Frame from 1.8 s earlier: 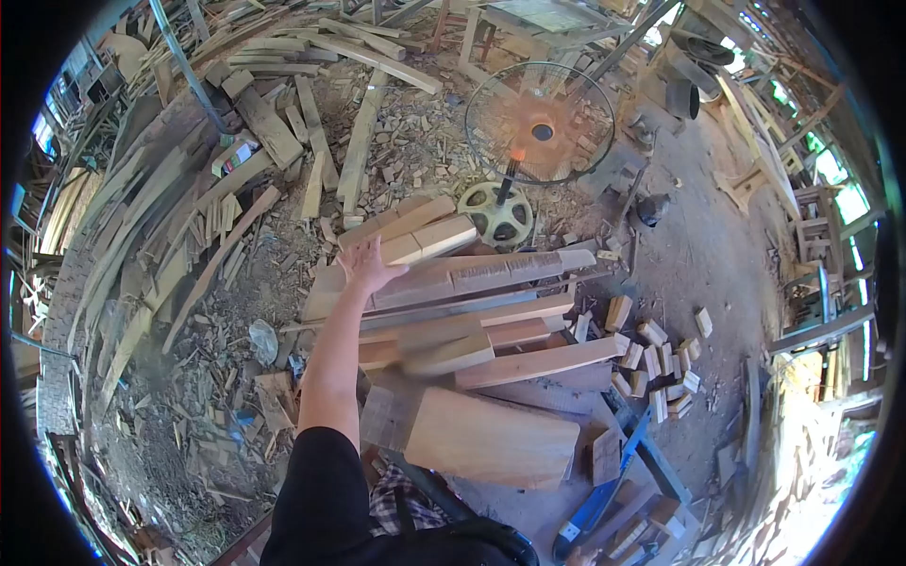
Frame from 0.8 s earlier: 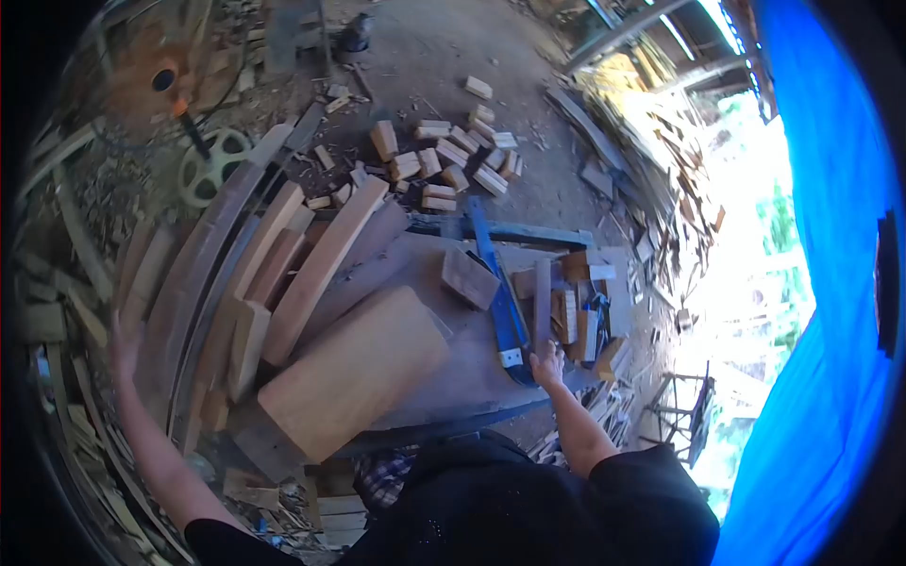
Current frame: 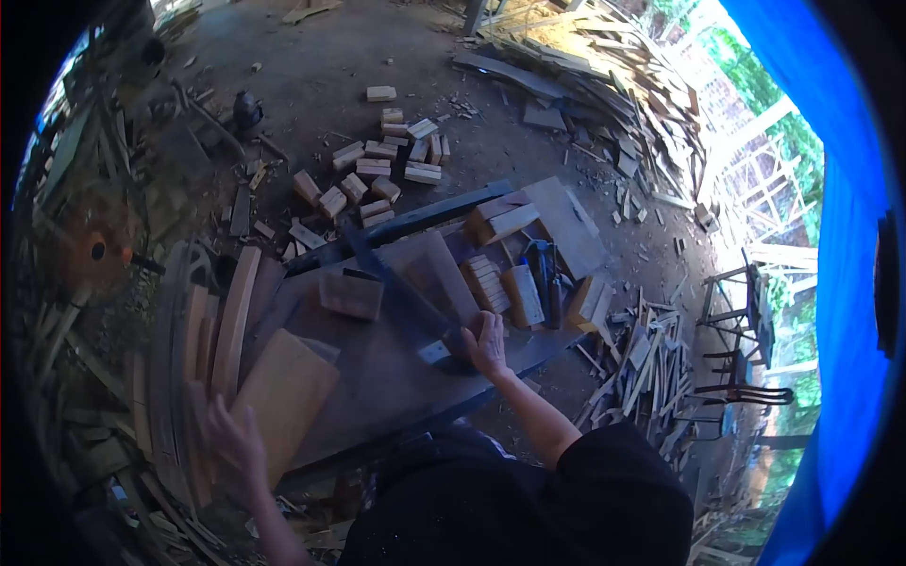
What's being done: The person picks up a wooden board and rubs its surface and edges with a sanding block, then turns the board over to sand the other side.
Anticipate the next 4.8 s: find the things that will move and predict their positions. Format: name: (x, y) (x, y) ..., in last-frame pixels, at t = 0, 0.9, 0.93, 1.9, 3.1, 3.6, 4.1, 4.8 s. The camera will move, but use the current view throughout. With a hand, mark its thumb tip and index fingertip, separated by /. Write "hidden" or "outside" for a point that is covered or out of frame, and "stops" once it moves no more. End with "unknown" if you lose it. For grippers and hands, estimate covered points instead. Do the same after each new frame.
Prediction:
thin wooden strip: (452, 279) (524, 280) (523, 280) (530, 293) stops
left hand: (243, 411)/(214, 397) (314, 416)/(266, 392) (314, 416)/(266, 392) (313, 415)/(264, 393) (319, 414)/(269, 394) (313, 413)/(270, 396) (311, 412)/(273, 393) (277, 437)/(265, 417)
right hand: (467, 331)/(483, 313) (542, 308)/(541, 300) (542, 309)/(541, 302) (540, 336)/(545, 323) (483, 345)/(487, 330) (463, 353)/(468, 342) (457, 353)/(462, 341) (408, 332)/(412, 293)

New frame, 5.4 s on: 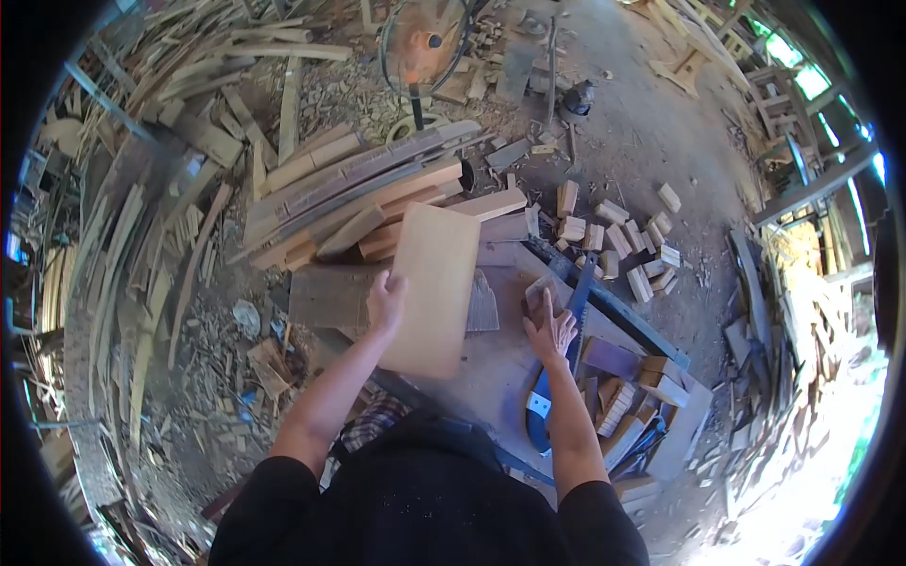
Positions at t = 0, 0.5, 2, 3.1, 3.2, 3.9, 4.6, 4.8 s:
wooden board with rounded corners: (430, 290) (436, 289) (428, 287) (437, 285) (437, 281) (444, 284) (469, 288) (575, 358)
sanding block: (542, 299) (475, 325) (413, 203) (495, 318) (467, 331) (492, 319) (555, 391) (555, 387)
left hand: (407, 278)/(392, 270) (401, 296)/(392, 275) (399, 295)/(393, 275) (417, 289)/(408, 259) (428, 289)/(419, 257) (440, 289)/(417, 255) (452, 258)/(446, 254) (561, 327)/(558, 319)
right hand: (525, 324)/(551, 289) (465, 350)/(477, 313) (403, 238)/(407, 203) (479, 340)/(493, 303) (453, 353)/(456, 315) (486, 373)/(498, 340) (558, 420)/(577, 409) (601, 447)/(606, 442)

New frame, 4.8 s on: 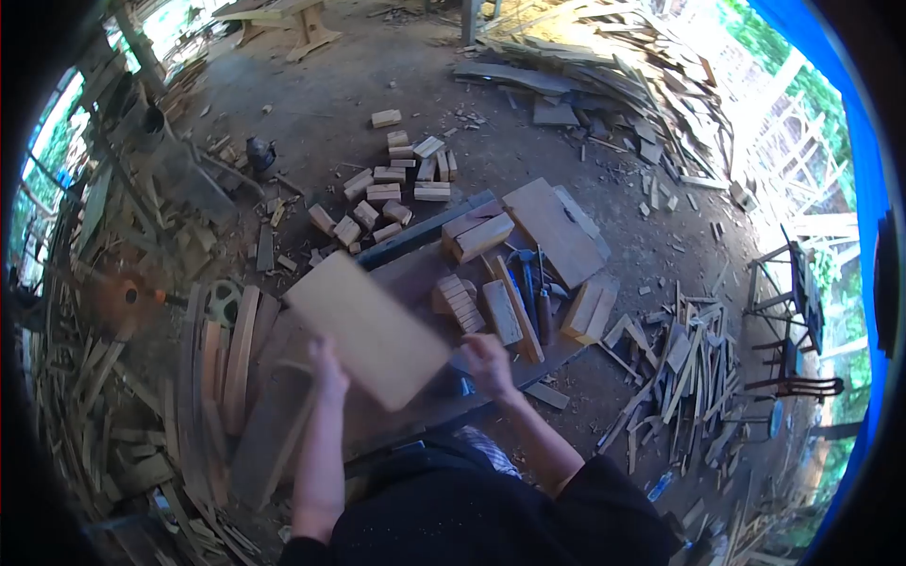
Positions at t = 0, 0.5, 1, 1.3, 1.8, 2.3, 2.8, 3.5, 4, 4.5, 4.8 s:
wooden board with rounded corners: (368, 330) (476, 270) (475, 269) (473, 269) (466, 279) (310, 361) (258, 437) (283, 428) (289, 425) stops
left hand: (325, 332)/(324, 327) (445, 262)/(442, 263) (462, 285)/(451, 283) (464, 295)/(451, 293) (452, 312)/(445, 307) (331, 363)/(352, 353) (271, 430)/(283, 416) (303, 434)/(316, 429) (281, 459)/(292, 451) stops
right hand: (465, 348)/(467, 339) (590, 266)/(596, 261) (584, 260)/(602, 251) (554, 251)/(555, 247) (463, 289)/(467, 289) (364, 381)/(363, 366) (285, 457)/(279, 450) (317, 436)/(290, 415) (333, 399)/(331, 379) (323, 397)/(327, 402) (333, 392)/(332, 394)

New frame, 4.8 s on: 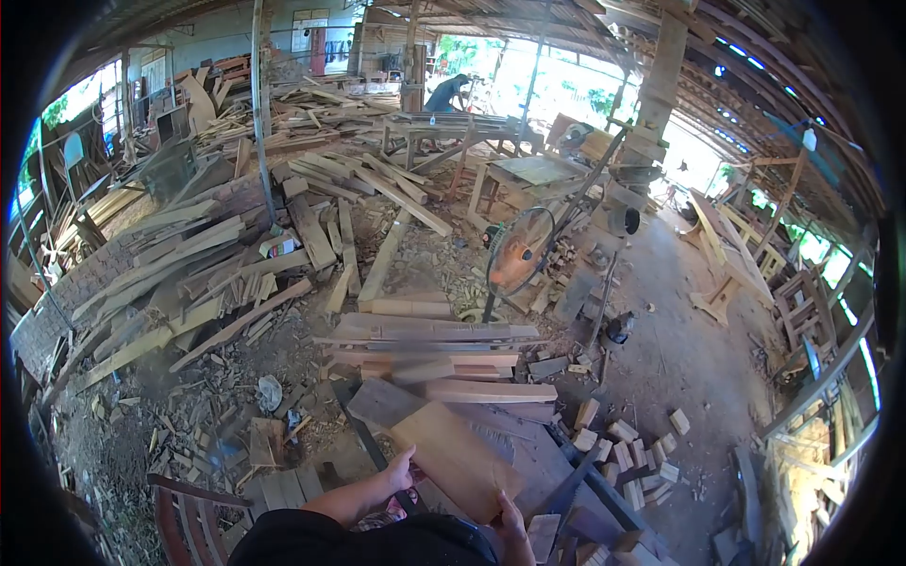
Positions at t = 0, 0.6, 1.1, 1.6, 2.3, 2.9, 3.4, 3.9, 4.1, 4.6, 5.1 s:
wooden board with rounded corners: (456, 460) (537, 501) outside stops
wooden board with a dark knot: outside outside outside outside outside (623, 547) (486, 470) (500, 452) (501, 451) (469, 445) (469, 442)
left hand: (415, 443)/(427, 455) (504, 488)/(508, 494) outside outside (537, 559)/(534, 562) (568, 532)/(567, 539) (469, 459)/(469, 452) (500, 462)/(492, 437) (499, 465)/(491, 439) (450, 455)/(444, 436) (448, 453)/(434, 437)
right hand: (502, 494)/(492, 489) (565, 548)/(554, 539) outside outside outside outside (518, 519)/(512, 518) (497, 512)/(490, 503) (495, 513)/(490, 503) (525, 523)/(566, 515) (513, 533)/(557, 519)

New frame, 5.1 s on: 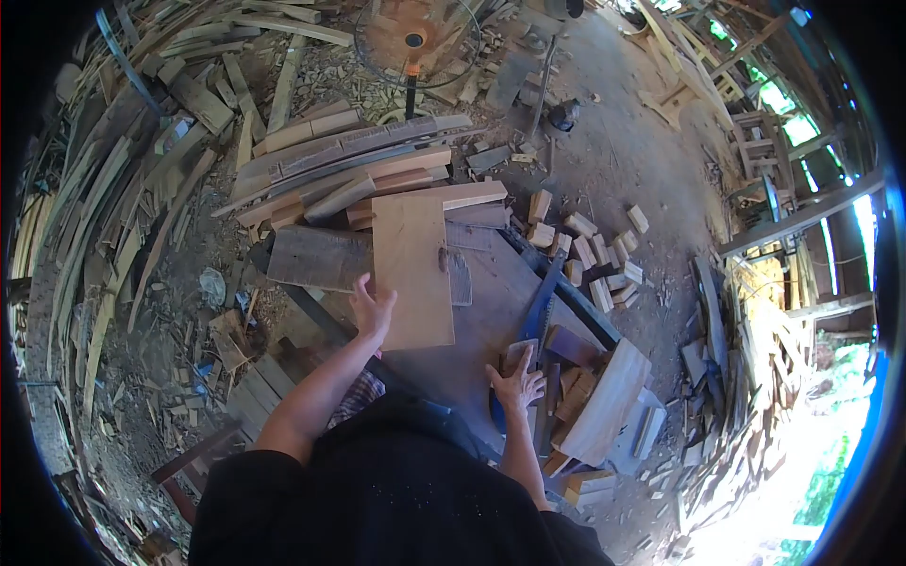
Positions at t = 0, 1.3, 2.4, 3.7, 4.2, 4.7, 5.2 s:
sanding block: (520, 359) (435, 296) (432, 299) (401, 203) (409, 227) (412, 269) (413, 288)
wooden board with a dark knot: (412, 272) (409, 253) (409, 249) (414, 267) (414, 265) (413, 258) (412, 251)
left hand: (391, 292)/(370, 276) (406, 336)/(397, 319) (401, 326)/(392, 314) (397, 339)/(395, 325) (397, 337)/(396, 331) (389, 323)/(393, 327) (387, 323)/(393, 328)
right hand: (489, 371)/(533, 347) (401, 305)/(403, 269) (403, 303)/(405, 269) (379, 225)/(389, 188) (387, 240)/(395, 206) (389, 277)/(392, 244) (392, 287)/(392, 251)

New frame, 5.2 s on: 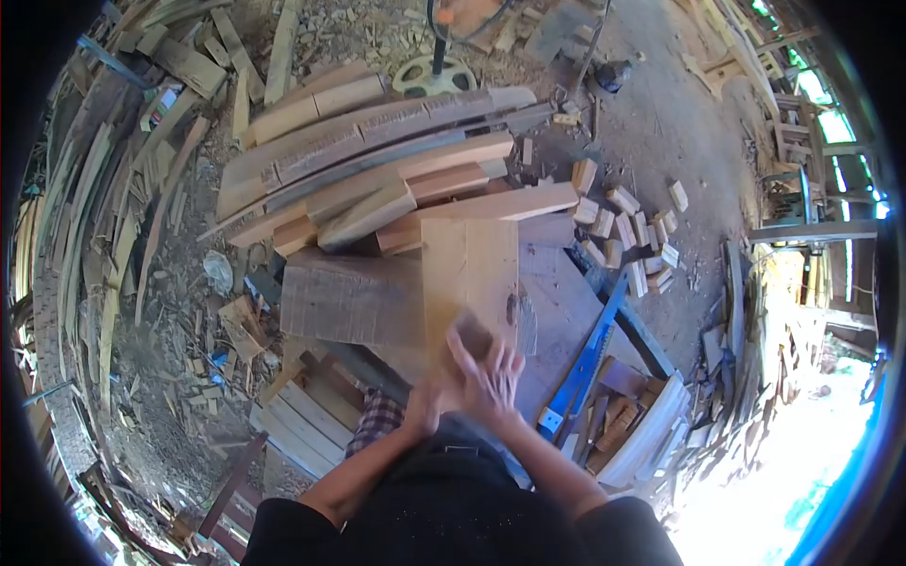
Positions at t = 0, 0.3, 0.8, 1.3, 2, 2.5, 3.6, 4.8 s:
sanding block: (469, 340) (446, 215) (478, 199) (525, 240) (566, 434) (569, 438) (562, 421) (504, 329)
wooden board with a dark knot: (470, 300) (463, 315) (465, 315) (463, 315) (480, 323) (387, 337) (499, 361) (488, 320)
left hand: (438, 383)/(443, 382) (436, 384)/(436, 374) (432, 381)/(433, 392) (435, 388)/(435, 376) (474, 395)/(500, 377) (371, 402)/(342, 379) (472, 419)/(510, 409) (458, 317)/(450, 288)
right hand: (447, 354)/(450, 315) (433, 259)/(441, 212) (457, 239)/(470, 196) (504, 262)/(526, 223) (575, 426)/(583, 403) (575, 434)/(587, 406) (572, 415)/(579, 388) (484, 335)/(501, 295)

